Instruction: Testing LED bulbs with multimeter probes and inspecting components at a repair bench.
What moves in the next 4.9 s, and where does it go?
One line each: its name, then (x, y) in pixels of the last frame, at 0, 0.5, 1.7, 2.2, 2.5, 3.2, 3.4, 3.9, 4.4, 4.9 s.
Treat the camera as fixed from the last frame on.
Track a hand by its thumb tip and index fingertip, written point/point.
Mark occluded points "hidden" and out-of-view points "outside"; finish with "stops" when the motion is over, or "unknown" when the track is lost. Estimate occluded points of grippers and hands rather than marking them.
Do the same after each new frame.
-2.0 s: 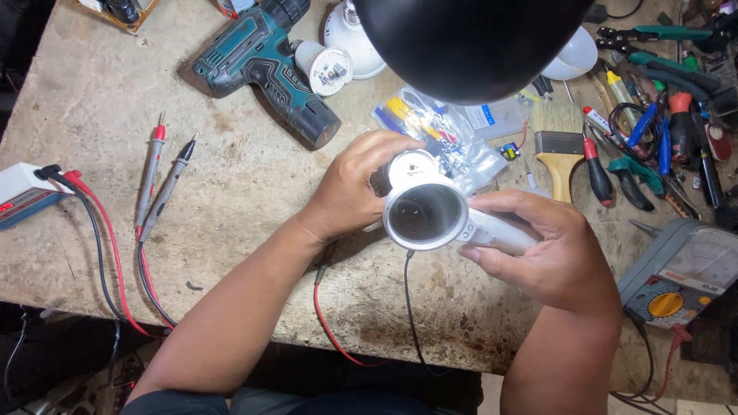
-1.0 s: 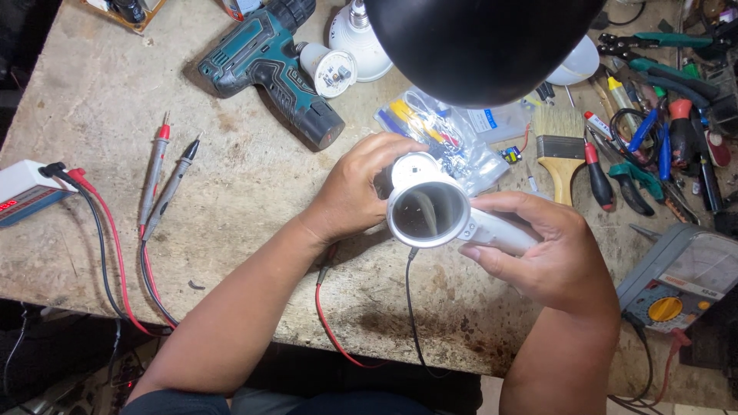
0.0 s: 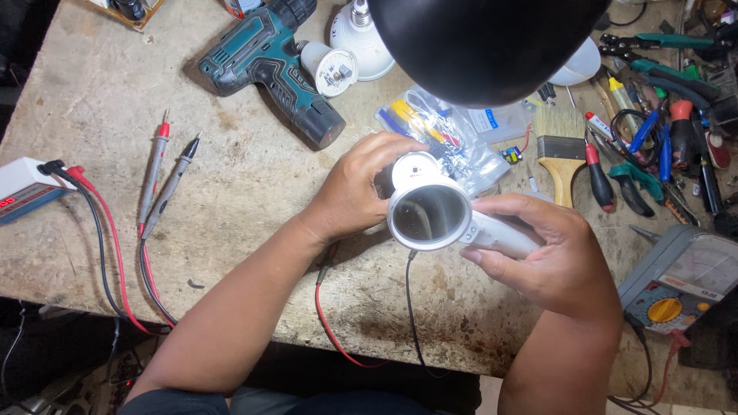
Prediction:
LED bulb with exposed white board: (415, 171) (413, 171) (402, 181) (400, 183) (400, 180) (395, 182) stops
white handheld magnifying glass: (453, 221) (455, 224) (484, 150) (485, 163) stops
gray analog multimeter with yellow dial: (683, 281) (683, 281) (683, 281) (677, 268) (654, 245) stops
black soldering iron stand: hidden hidden outside outside outside (715, 301) (736, 353) (696, 364) (719, 303) (719, 303)
left hand: (422, 198)/(426, 149) (419, 194)/(424, 149) (418, 211)/(413, 140) (415, 214)/(410, 139) (411, 212)/(411, 141) (409, 214)/(410, 144) stops
right hand: (465, 258)/(470, 212) (468, 263)/(474, 213) (508, 178)/(544, 151) (620, 268)/(723, 278) (666, 279)/(717, 276) (667, 320)/(724, 331) (690, 374)/outside (654, 387)/(705, 401) outside outside

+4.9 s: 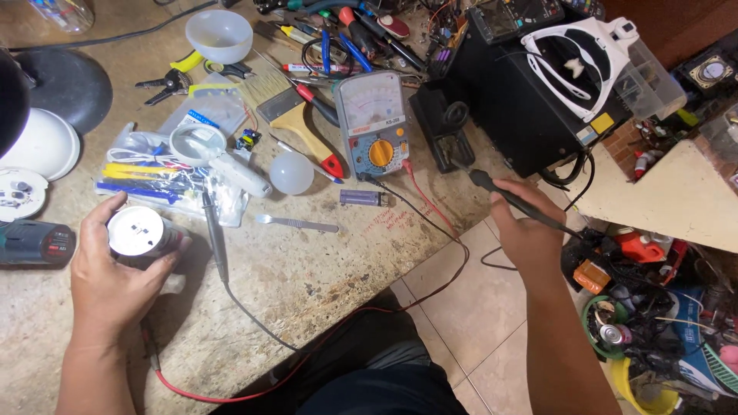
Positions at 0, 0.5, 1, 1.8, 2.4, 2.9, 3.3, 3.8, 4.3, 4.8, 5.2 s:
black soldering iron: (511, 199) (519, 177) (513, 195) (519, 191) (507, 198) (516, 179) (535, 188) (506, 198) (519, 204) (526, 183) (518, 169)
right hand: (500, 195)/(497, 183) (520, 177)/(513, 172) (505, 194)/(501, 182) (507, 192)/(504, 177) (501, 203)/(490, 190) (510, 179)/(511, 172) (556, 180)/(546, 182) (491, 199)/(493, 187) (518, 215)/(526, 202) (528, 193)/(537, 178) (510, 170)/(516, 166)

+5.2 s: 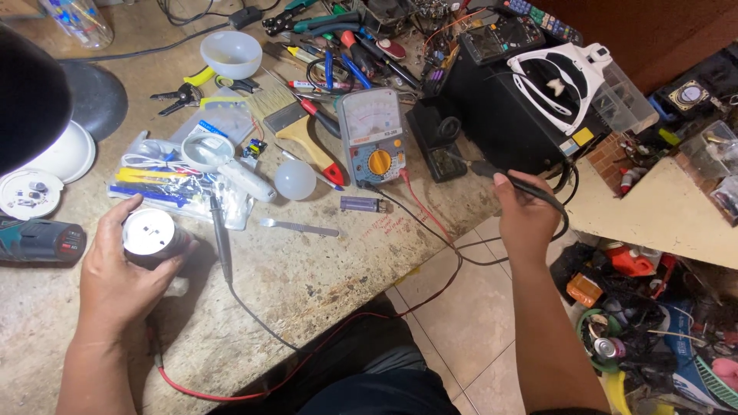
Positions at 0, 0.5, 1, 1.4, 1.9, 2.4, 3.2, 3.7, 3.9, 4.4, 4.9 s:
black soldering iron: (507, 179) (506, 199) (513, 158) (476, 147) stops
white head-mount magnifier glasses: (558, 84) (558, 84) (558, 84) (558, 84) (558, 84) (558, 84) (558, 84) (560, 86) (579, 67) (496, 54) (358, 247)
left hand: (188, 251)/(134, 198) (188, 252)/(134, 199) (184, 254)/(119, 197) (184, 258)/(122, 199) (185, 258)/(118, 200) (174, 254)/(136, 213) (139, 253)/(101, 221) (145, 243)/(123, 245) (188, 256)/(162, 251) (276, 235)/(263, 220) (313, 298)/(303, 258)
right hand: (500, 179)/(506, 176) (493, 197)/(498, 188) (500, 153)/(506, 149) (455, 150)/(470, 139) (454, 183)/(463, 180) unknown

